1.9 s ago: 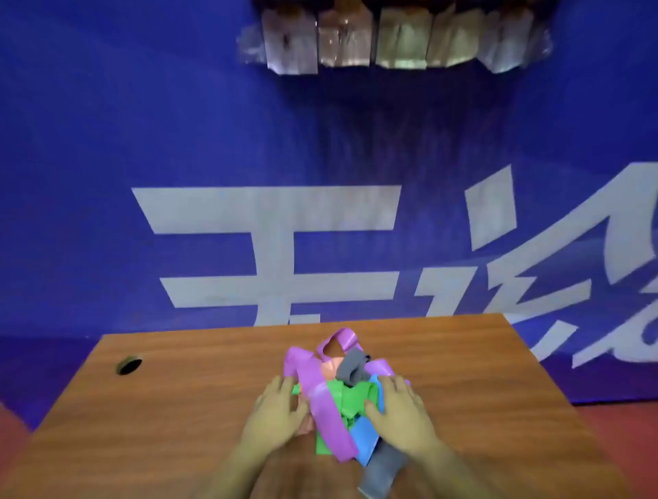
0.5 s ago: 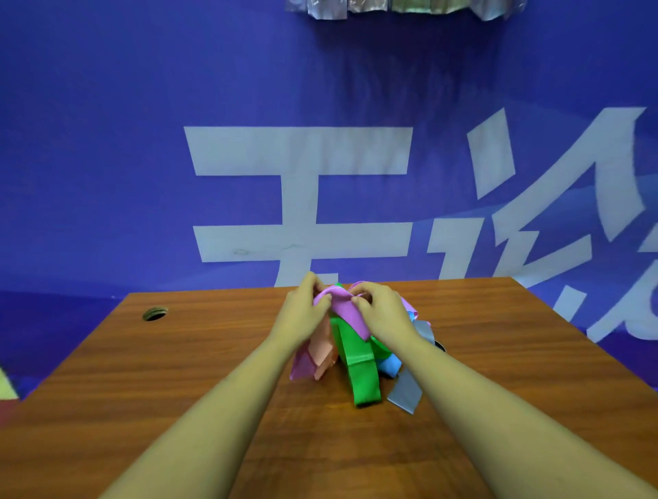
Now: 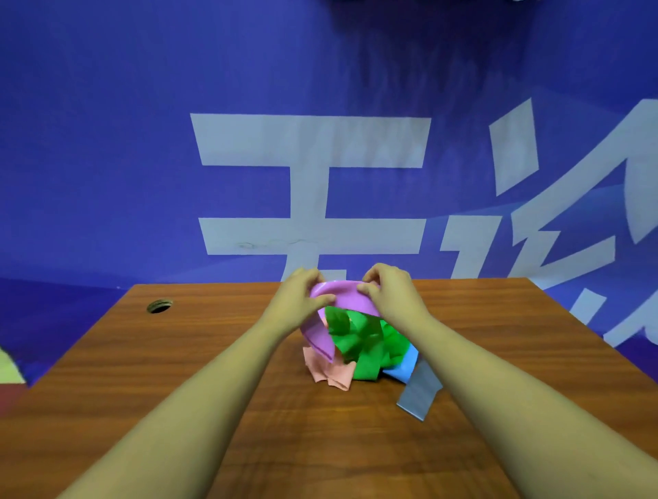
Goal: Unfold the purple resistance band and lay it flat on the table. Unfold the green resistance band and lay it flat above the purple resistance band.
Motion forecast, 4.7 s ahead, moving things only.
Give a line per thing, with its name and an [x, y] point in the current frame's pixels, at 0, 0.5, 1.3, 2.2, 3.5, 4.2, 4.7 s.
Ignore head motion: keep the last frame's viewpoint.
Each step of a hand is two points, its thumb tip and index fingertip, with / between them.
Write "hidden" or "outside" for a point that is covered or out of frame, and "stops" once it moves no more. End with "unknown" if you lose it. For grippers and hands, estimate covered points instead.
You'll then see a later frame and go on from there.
purple resistance band: [337, 293] [320, 315] [301, 477] outside stops
green resistance band: [364, 345] [364, 345] [364, 345] [364, 345] [362, 328] [332, 350] [339, 326]
left hand: [334, 299]/[323, 291] [312, 337]/[296, 327] outside/[229, 498] [252, 437]/[254, 428] [355, 283]/[352, 285] [329, 284]/[333, 283] [345, 359]/[353, 356]
right hand: [361, 285]/[366, 285] [357, 297]/[358, 295] [387, 431]/[388, 428] [389, 426]/[390, 405] [366, 273]/[371, 262] [350, 282]/[348, 292] [350, 262]/[351, 268]

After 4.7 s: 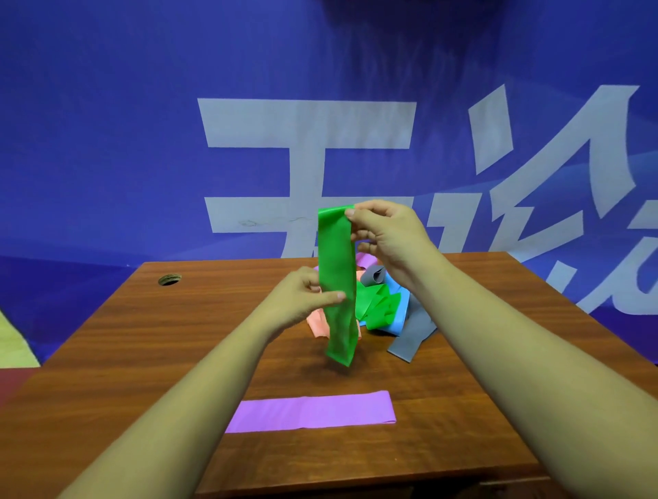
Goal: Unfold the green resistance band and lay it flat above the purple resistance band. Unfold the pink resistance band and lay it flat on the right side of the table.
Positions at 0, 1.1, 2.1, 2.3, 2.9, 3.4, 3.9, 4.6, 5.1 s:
green resistance band: [337, 284] [332, 317] [334, 307] [332, 303] [318, 353] [304, 382] [305, 375] stops
pink resistance band: [318, 324] [318, 324] [318, 324] [318, 324] [318, 324] [318, 324] [318, 324] [330, 320] [333, 315]
left hand: [344, 297]/[350, 293] [321, 262]/[314, 280] [336, 297]/[341, 286] [340, 327]/[346, 312] [269, 380]/[268, 378] [237, 368]/[231, 367] [228, 372]/[231, 355] [312, 322]/[313, 315] [324, 299]/[323, 299]
right hand: [347, 213]/[348, 217] [350, 279]/[346, 274] [340, 250]/[339, 256] [347, 232]/[344, 236] [390, 300]/[387, 296] [388, 371]/[383, 382] [389, 367]/[386, 369] [352, 329]/[358, 324] [359, 312]/[355, 309]

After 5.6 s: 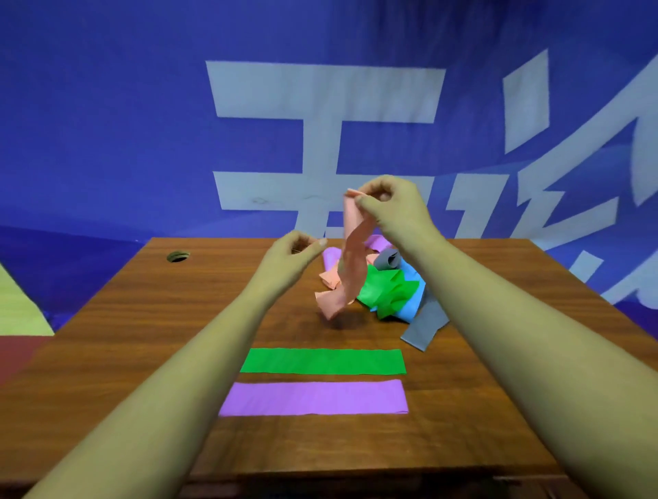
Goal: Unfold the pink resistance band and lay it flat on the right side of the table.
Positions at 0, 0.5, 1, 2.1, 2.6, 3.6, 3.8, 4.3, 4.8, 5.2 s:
pink resistance band: [352, 257] [353, 306] [368, 293] [358, 337] [375, 311] [379, 384] [395, 409] [510, 397] [530, 386] [514, 375]
left hand: [325, 241]/[318, 244] [341, 268]/[344, 266] [328, 317]/[336, 305] [335, 271]/[340, 258] [344, 237]/[347, 240] [324, 396]/[327, 391] [327, 403]/[325, 398] [419, 375]/[415, 375] [437, 365]/[441, 360] [433, 349]/[430, 341]
right hand: [359, 199]/[359, 198] [374, 193]/[370, 191] [406, 222]/[400, 222] [357, 259]/[360, 245] [368, 233]/[364, 232] [455, 308]/[451, 310] [476, 343]/[473, 344] [588, 371]/[586, 367] [602, 371]/[601, 372] [587, 364]/[594, 354]

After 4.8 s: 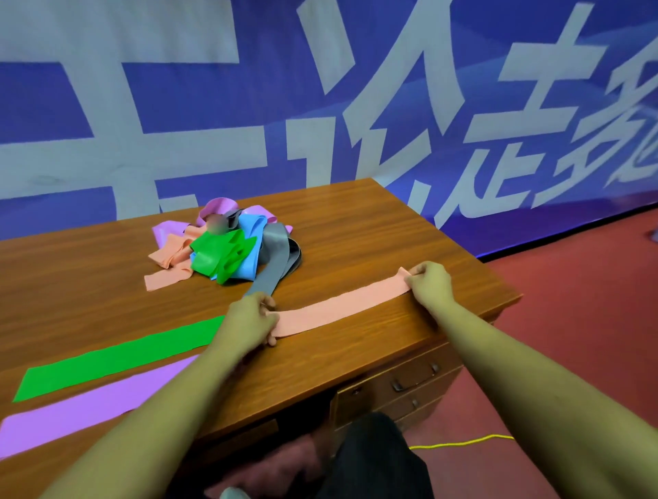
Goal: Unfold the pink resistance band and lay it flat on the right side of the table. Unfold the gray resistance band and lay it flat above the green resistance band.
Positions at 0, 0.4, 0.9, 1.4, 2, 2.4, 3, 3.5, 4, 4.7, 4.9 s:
gray resistance band: [273, 257] [273, 257] [273, 257] [265, 261] [226, 193] [194, 205] [101, 286] [107, 327] [109, 331] [108, 323] [108, 323]
left hand: [272, 313]/[276, 307] [268, 300]/[265, 293] [247, 286]/[241, 269] [257, 281]/[255, 275] [207, 172]/[211, 176] [183, 123]/[185, 114] [131, 308]/[132, 305] [13, 359]/[9, 356] [15, 342]/[0, 338] [47, 322]/[43, 312] [127, 280]/[128, 275]
right hand: [409, 276]/[410, 277] [397, 274]/[403, 264] [269, 280]/[285, 282] [267, 272]/[271, 265] [231, 178]/[231, 167] [191, 93]/[193, 93] [142, 179]/[144, 186] [206, 265]/[203, 265] [202, 297]/[209, 297] [215, 273]/[218, 279] [231, 257]/[236, 247]

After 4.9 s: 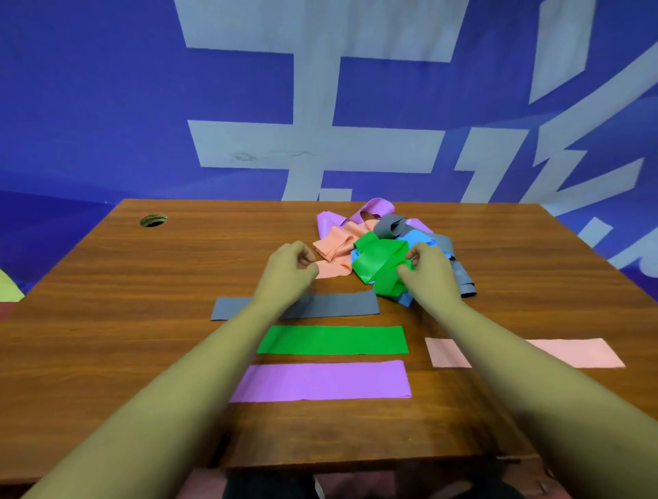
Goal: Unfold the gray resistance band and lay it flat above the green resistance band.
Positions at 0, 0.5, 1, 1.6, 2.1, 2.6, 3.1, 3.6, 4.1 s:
green resistance band: [380, 260] [377, 260] [391, 243] [389, 239] [354, 244] [395, 235] [364, 234] [348, 229] [320, 275]
left hand: [311, 268]/[314, 264] [359, 266]/[359, 255] [369, 212]/[372, 208] [365, 155]/[367, 158] [373, 137]/[372, 152] [380, 148]/[386, 146] [368, 138]/[374, 135] [355, 266]/[356, 257] [250, 329]/[250, 324]
right hand: [403, 269]/[407, 259] [390, 263]/[394, 255] [399, 224]/[399, 224] [413, 202]/[415, 200] [393, 168]/[391, 173] [408, 152]/[419, 134] [389, 127]/[390, 130] [387, 103]/[385, 115] [411, 223]/[409, 223]

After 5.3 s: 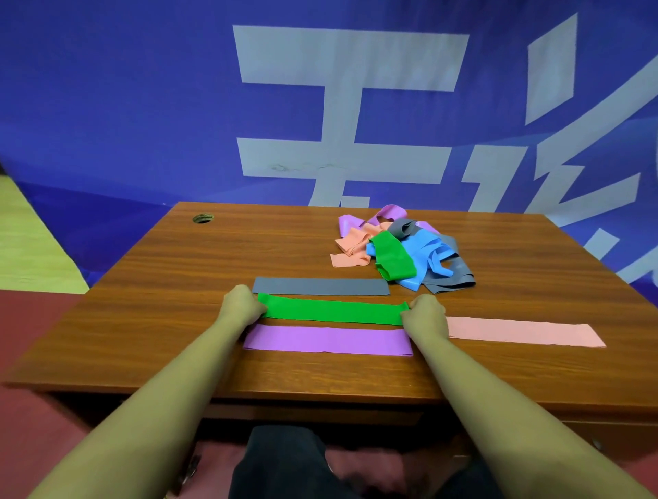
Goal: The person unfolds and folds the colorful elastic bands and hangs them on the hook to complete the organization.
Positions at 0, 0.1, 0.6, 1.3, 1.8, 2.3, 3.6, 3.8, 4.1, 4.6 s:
green resistance band: [392, 256] [392, 256] [392, 256] [393, 249] [411, 189] [406, 203] [380, 245] [380, 246] [378, 243] [364, 230]
left hand: [263, 307]/[255, 310] [262, 307]/[257, 311] [285, 285]/[281, 280] [389, 256]/[387, 255] [392, 163]/[390, 174] [394, 232]/[383, 219] [371, 202]/[373, 183] [371, 196]/[375, 189] [367, 192]/[372, 193] [364, 257]/[371, 255]
right hand: [407, 313]/[409, 313] [409, 308]/[408, 310] [407, 279]/[411, 283] [402, 257]/[407, 255] [408, 165]/[411, 168] [409, 167]/[412, 170] [391, 192]/[389, 184] [383, 192]/[382, 189] [384, 186]/[381, 188] [384, 161]/[380, 169]

